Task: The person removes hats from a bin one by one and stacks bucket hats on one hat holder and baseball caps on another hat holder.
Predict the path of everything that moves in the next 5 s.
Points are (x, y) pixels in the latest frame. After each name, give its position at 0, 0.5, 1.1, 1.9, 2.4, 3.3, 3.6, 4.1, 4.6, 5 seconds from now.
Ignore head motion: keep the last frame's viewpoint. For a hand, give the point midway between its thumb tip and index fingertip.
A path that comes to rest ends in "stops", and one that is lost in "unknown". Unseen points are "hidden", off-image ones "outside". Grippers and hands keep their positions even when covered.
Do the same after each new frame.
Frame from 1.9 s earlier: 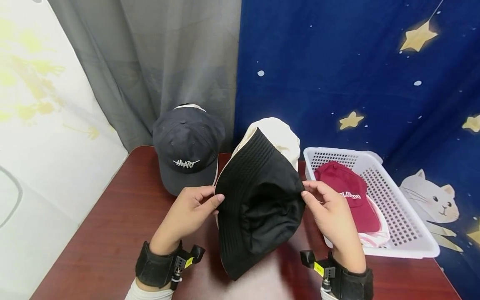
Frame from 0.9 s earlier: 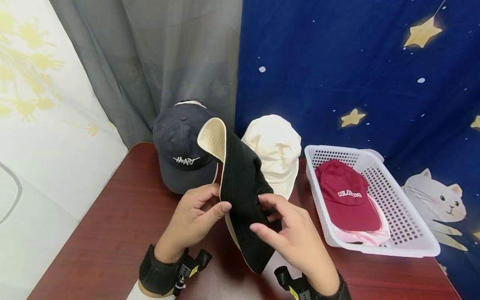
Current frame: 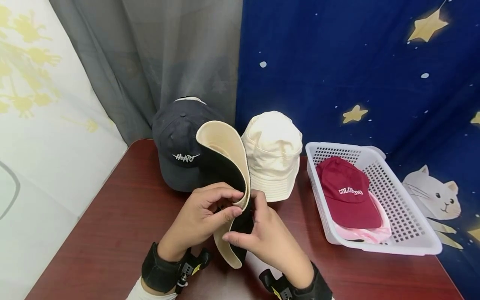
black bucket hat with beige lining: (230, 179) (241, 180) (252, 178) (254, 172) (259, 167) (259, 170) (260, 170) (259, 173) (262, 161) (260, 171)
left hand: (246, 206) (238, 199) (217, 185) (197, 180) (183, 171) (183, 167) (186, 170) (187, 168) (178, 167) (186, 168)
right hand: (238, 215) (261, 203) (290, 191) (312, 183) (336, 178) (336, 179) (337, 179) (337, 179) (351, 178) (349, 177)

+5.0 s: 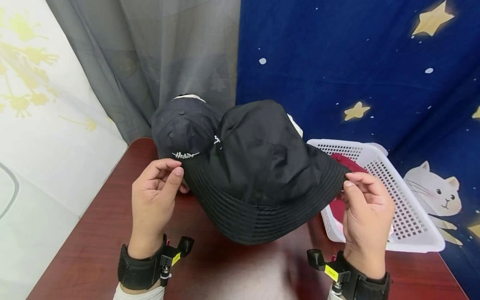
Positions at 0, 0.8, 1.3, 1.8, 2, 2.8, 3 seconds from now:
black bucket hat with beige lining: (261, 171) (259, 169) (261, 175) (256, 188) (255, 193) (262, 186) (275, 152)
left hand: (185, 168) (194, 164) (202, 170) (214, 183) (213, 186) (217, 172) (220, 147)
right hand: (351, 176) (339, 170) (330, 175) (309, 181) (305, 184) (318, 174) (333, 149)

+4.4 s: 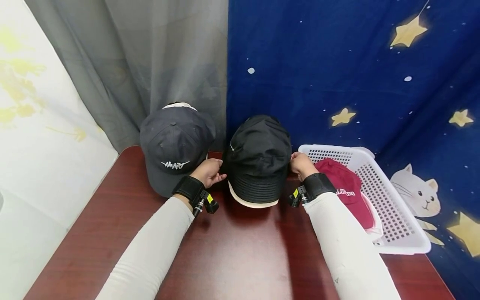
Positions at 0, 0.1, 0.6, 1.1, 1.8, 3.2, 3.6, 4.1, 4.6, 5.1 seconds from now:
maroon Colorado baseball cap: (346, 190) (346, 190) (346, 190) (346, 190) (346, 190) (346, 190) (342, 196) (344, 196) (345, 194) (352, 177)
left hand: (226, 162) (225, 162) (223, 167) (225, 196) (242, 231) (339, 256) (344, 246) (345, 248) (344, 247) (331, 223)
right hand: (294, 163) (295, 163) (296, 161) (285, 191) (257, 230) (356, 188) (355, 190) (359, 191) (369, 191) (377, 171)

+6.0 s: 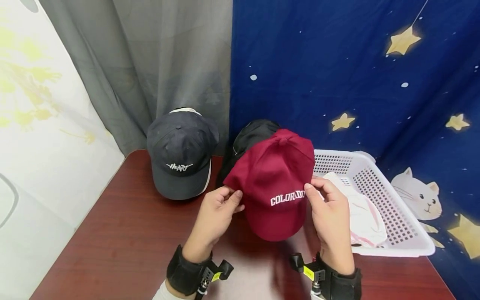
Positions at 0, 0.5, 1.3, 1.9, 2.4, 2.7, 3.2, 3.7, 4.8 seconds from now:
maroon Colorado baseball cap: (275, 183) (259, 187) (259, 201) (259, 202) (260, 200) (258, 201) (255, 207) (259, 212) (245, 214)
left hand: (246, 199) (227, 197) (224, 201) (227, 200) (223, 197) (221, 187) (216, 187) (224, 199) (208, 186)
right hand: (310, 183) (308, 178) (306, 181) (306, 183) (306, 184) (303, 186) (300, 188) (306, 185) (292, 201)

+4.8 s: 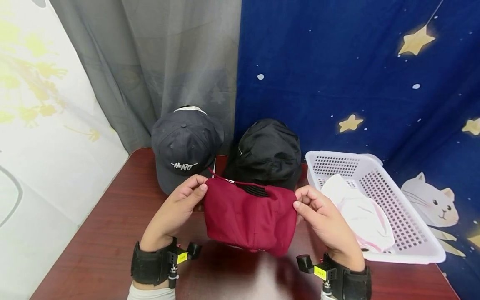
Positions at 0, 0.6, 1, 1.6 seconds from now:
maroon Colorado baseball cap: (250, 217) (254, 217) (223, 200) (185, 136)
left hand: (213, 188) (215, 193) (188, 173) (156, 108)
right hand: (299, 204) (302, 201) (272, 182) (228, 113)

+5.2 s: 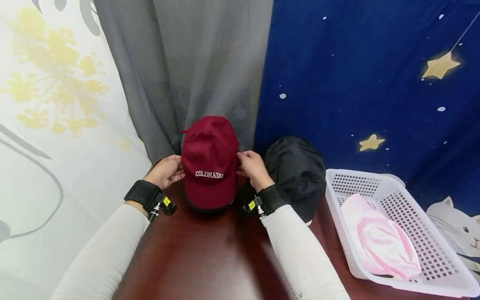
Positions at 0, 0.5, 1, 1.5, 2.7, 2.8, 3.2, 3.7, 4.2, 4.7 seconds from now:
left hand: (188, 159) (189, 160) (183, 168) (251, 222) (271, 241) (281, 251) (323, 284) (373, 273) (374, 280) (374, 280)
right hand: (242, 156) (243, 161) (245, 166) (270, 222) (292, 227) (305, 224) (374, 198) (394, 212) (382, 226) (392, 230)

